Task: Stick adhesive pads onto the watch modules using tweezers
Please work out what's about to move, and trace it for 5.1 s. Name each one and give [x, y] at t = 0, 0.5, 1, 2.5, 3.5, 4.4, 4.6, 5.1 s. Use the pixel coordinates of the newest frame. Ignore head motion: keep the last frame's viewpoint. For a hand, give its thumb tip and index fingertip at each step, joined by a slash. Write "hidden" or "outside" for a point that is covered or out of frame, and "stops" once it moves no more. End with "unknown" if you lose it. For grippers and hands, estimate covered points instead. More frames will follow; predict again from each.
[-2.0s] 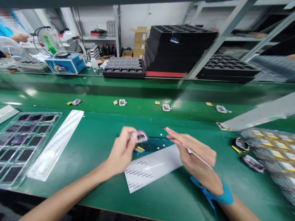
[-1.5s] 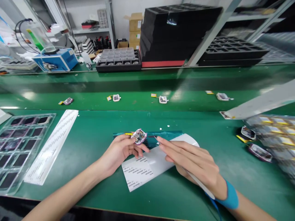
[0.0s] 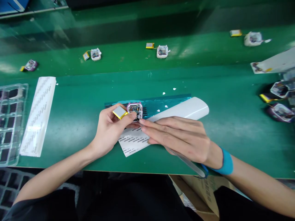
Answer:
metal tweezers: [174, 153] [175, 148] [176, 149] [162, 132] [171, 133] [171, 137] [171, 136] [175, 133]
purple watch module with battery: [135, 111] [136, 111] [110, 66] [96, 65] stops
white watch module with battery: [96, 55] [96, 55] [96, 55] [144, 125] [147, 125] stops
left hand: [141, 113]/[130, 119] [144, 110]/[135, 111] [114, 73]/[112, 67] [146, 124]/[153, 116] [147, 121]/[155, 119] [141, 125]/[152, 117] stops
right hand: [150, 135]/[145, 130] [152, 132]/[140, 128] [153, 131]/[146, 126] [159, 121]/[151, 122] [161, 117]/[152, 118] [164, 120]/[149, 118] [163, 119]/[149, 118] [160, 119]/[151, 118]

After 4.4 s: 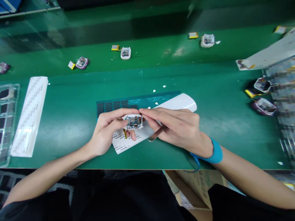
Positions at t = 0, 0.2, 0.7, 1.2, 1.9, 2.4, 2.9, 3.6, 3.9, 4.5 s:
metal tweezers: [158, 132] [158, 131] [161, 128] [153, 129] [148, 131] [163, 125] [189, 108] [152, 108] [161, 100] [178, 104]
white watch module with battery: [133, 121] [133, 121] [133, 121] [133, 120] [134, 119] [134, 125] hidden hidden hidden [141, 125]
left hand: [130, 121]/[140, 113] [129, 120]/[140, 112] [131, 120]/[140, 113] [131, 118]/[136, 108] [135, 122]/[145, 105] [137, 125]/[146, 109] [138, 151]/[144, 152] [126, 140]/[133, 138] [125, 141]/[133, 139] [148, 139]/[153, 117]
right hand: [152, 116]/[136, 114] [151, 115]/[138, 114] [148, 115]/[139, 114] [156, 114]/[142, 111] [153, 121]/[137, 111] [138, 123]/[135, 122] [194, 99]/[163, 120] [142, 105]/[143, 117] [155, 93]/[147, 106] [166, 99]/[147, 111]

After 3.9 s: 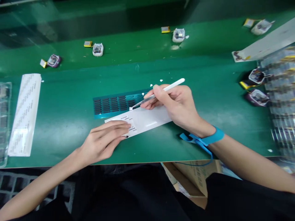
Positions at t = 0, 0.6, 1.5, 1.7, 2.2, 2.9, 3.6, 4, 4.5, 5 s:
metal tweezers: [158, 93] [175, 96] [182, 86] [162, 93] [156, 93] [161, 110] [148, 134] [148, 137] [147, 135] [153, 134]
white watch module with battery: hidden [142, 122] [123, 103] [125, 107] [129, 111] [124, 124] [106, 98] [110, 100] stops
left hand: [123, 136]/[131, 134] [145, 132]/[150, 111] [124, 104]/[126, 90] [123, 106]/[127, 104] [124, 111]/[131, 108] [121, 110]/[129, 110] [114, 97]/[107, 101] [119, 101]/[109, 108] [122, 101]/[115, 104] [122, 103]/[116, 104]
right hand: [151, 86]/[144, 100] [162, 91]/[144, 105] [165, 87]/[156, 102] [149, 95]/[149, 108] [144, 94]/[141, 102] [152, 104]/[141, 96] [138, 130]/[128, 129] [136, 131]/[127, 132] [135, 132]/[126, 127] [139, 126]/[129, 120]

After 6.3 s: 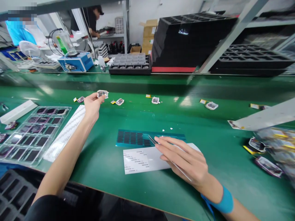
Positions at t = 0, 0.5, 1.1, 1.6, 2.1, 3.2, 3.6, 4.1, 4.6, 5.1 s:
metal tweezers: [171, 160] [174, 162] [168, 161] [170, 169] [165, 166] [169, 168] [173, 169] [169, 170] [167, 171] [157, 170]
white watch module with battery: [102, 95] [154, 144] [151, 142] [153, 144] [150, 142] [153, 143] [155, 147] [154, 147] stops
left hand: [107, 96]/[105, 96] [155, 149]/[150, 154] [150, 147]/[151, 150] [149, 149]/[151, 148] [147, 151]/[152, 142] [147, 150]/[151, 145] [151, 156]/[157, 155] [152, 156]/[154, 151] [151, 153]/[148, 147] [149, 154]/[147, 153]
right hand: [163, 152]/[155, 145] [159, 152]/[159, 146] [154, 150]/[153, 145] [154, 157]/[154, 150] [153, 154]/[152, 145] [164, 153]/[155, 150] [161, 152]/[154, 147] [166, 147]/[153, 139] [163, 156]/[153, 149] [160, 157]/[149, 147]

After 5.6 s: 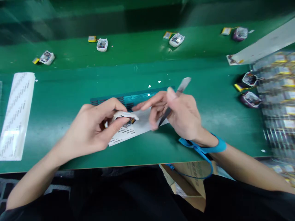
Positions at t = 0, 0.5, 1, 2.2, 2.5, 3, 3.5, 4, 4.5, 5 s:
metal tweezers: [173, 103] [150, 105] [149, 105] [175, 96] [168, 101] [167, 100] [190, 109] [156, 97] [162, 105] [174, 110]
white watch module with battery: [126, 118] [120, 124] [120, 124] [127, 113] [131, 117] [132, 119] [129, 116] [122, 106] [131, 110] [114, 95]
left hand: [127, 119]/[126, 120] [121, 125]/[118, 127] [121, 125]/[119, 127] [135, 121]/[139, 107] [137, 127]/[142, 107] [138, 127]/[142, 108] [131, 115]/[138, 106] [124, 106]/[127, 104] [124, 113]/[133, 111] [112, 96]/[119, 97]
right hand: [160, 93]/[143, 115] [137, 101]/[141, 116] [135, 103]/[139, 117] [166, 89]/[152, 102] [155, 97]/[144, 112] [150, 97]/[143, 116] [161, 105]/[145, 107] [143, 98]/[144, 111] [145, 103]/[137, 101] [152, 104]/[144, 98]

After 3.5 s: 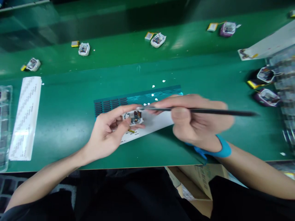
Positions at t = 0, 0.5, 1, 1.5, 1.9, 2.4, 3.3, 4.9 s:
metal tweezers: [198, 111] [160, 97] [167, 106] [180, 112] [181, 122] [179, 130] [155, 142] [162, 138]
white watch module with battery: [133, 117] [125, 108] [134, 112] [118, 96] [123, 105] [119, 107] [117, 107] [59, 61]
left hand: [135, 116]/[142, 107] [127, 107]/[130, 105] [128, 114]/[136, 112] [115, 98]/[122, 99] [125, 111]/[130, 105] [128, 100]/[128, 108] [129, 101]/[117, 108] [52, 41]/[49, 56]
right hand: [166, 106]/[149, 109] [147, 99]/[148, 112] [149, 104]/[141, 102] [157, 105]/[148, 100] [158, 111]/[151, 107] [157, 119]/[149, 115] [142, 133]/[132, 130] [148, 124]/[137, 125]

